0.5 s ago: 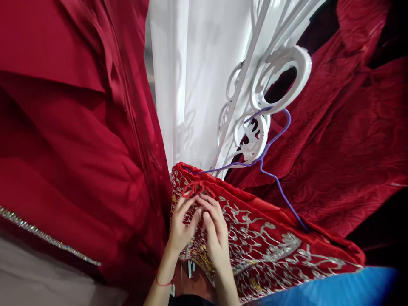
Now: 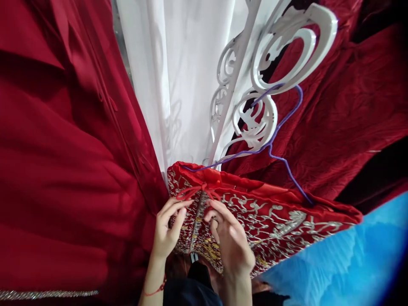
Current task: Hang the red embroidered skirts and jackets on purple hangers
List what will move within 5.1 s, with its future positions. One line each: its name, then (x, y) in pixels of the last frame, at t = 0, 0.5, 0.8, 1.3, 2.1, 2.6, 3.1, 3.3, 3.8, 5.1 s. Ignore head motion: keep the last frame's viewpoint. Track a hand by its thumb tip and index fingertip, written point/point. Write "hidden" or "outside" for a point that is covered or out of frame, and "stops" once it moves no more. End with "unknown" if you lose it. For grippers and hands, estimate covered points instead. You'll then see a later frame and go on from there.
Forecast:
red embroidered skirt with waist ties: (249, 221) (234, 219) (231, 220) (238, 214) (234, 212) (228, 213) (231, 216) (239, 213) (236, 216) (233, 212)
left hand: (183, 210)/(191, 203) (150, 200)/(151, 194) (137, 200)/(136, 194) (166, 206)/(169, 206) (185, 220)/(195, 218) (175, 216)/(186, 228) (144, 195)/(153, 187) (172, 209)/(172, 193) (193, 189)/(194, 179) (202, 203)/(202, 201)

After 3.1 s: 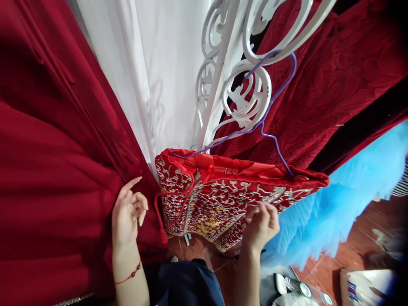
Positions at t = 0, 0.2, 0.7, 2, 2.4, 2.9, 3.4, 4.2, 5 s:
red embroidered skirt with waist ties: (223, 197) (231, 193) (229, 196) (226, 193) (221, 196) (224, 201) (226, 202) (217, 199) (236, 222)
left hand: (132, 190)/(141, 180) (166, 200)/(163, 183) (185, 176)/(186, 166) (197, 189)/(196, 187) (205, 190)/(204, 191) (191, 179)/(184, 184) (175, 162)/(150, 151) (150, 166)/(151, 170) (187, 190)/(184, 198)
right hand: (259, 204)/(256, 204) (206, 187)/(206, 189) (194, 176)/(198, 187) (196, 193)/(193, 192) (201, 194)/(197, 200) (188, 217)/(184, 226) (283, 202)/(283, 198) (304, 171)/(296, 172) (306, 209)/(301, 214)

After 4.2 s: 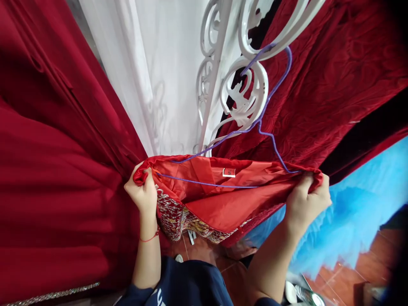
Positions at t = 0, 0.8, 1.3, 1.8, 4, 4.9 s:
red embroidered skirt with waist ties: (217, 200) (242, 226) (294, 280) outside hidden hidden
left hand: (150, 165)/(151, 169) (187, 189)/(184, 198) (216, 260)/(206, 253) outside unknown
right hand: (311, 173)/(302, 174) (315, 214)/(310, 219) (363, 276)/(350, 258) outside/(351, 294) unknown

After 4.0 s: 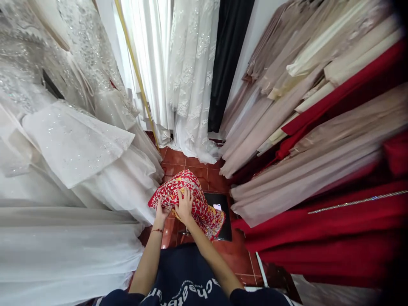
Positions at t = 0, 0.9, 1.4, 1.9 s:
red embroidered skirt with waist ties: (188, 200) (179, 183) (221, 230) outside
right hand: (176, 204)/(179, 190) (181, 194)/(190, 180) unknown

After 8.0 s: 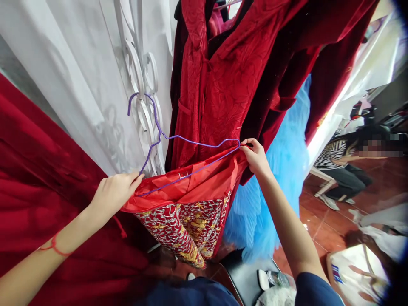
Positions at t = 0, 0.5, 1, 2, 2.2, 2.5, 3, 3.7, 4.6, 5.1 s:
red embroidered skirt with waist ties: (190, 206) (186, 205) (171, 208) (160, 206) (159, 208) (160, 207) (161, 208) (161, 208) (170, 197) (173, 197)
left hand: (140, 177)/(135, 178) (137, 182)/(131, 187) (123, 180)/(118, 188) (98, 199)/(97, 175) (109, 199)/(97, 174) (125, 185)/(119, 183) (133, 180)/(140, 177) (122, 148)/(122, 142) (144, 231)/(145, 229) (146, 226)/(147, 222)
right hand: (238, 147)/(244, 143) (226, 141)/(222, 136) (193, 169)/(189, 169) (175, 176)/(178, 158) (163, 176)/(163, 160) (145, 174)/(143, 169) (145, 170)/(140, 169) (144, 170)/(140, 168) (141, 218)/(144, 219) (140, 225)/(141, 231)

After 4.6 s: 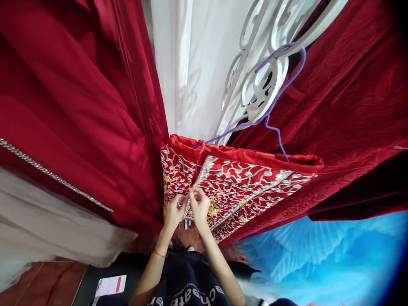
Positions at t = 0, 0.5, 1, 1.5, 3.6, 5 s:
red embroidered skirt with waist ties: (220, 185) (223, 186) (226, 187) (230, 184) (222, 188) (209, 183)
left hand: (186, 200)/(186, 198) (187, 196)/(189, 194) (190, 195)/(192, 195) (190, 195)/(192, 199) (194, 178)/(204, 182) (177, 194)/(181, 190)
right hand: (190, 189)/(190, 191) (190, 195)/(187, 200) (197, 176)/(192, 183) (202, 161)/(197, 169) unknown

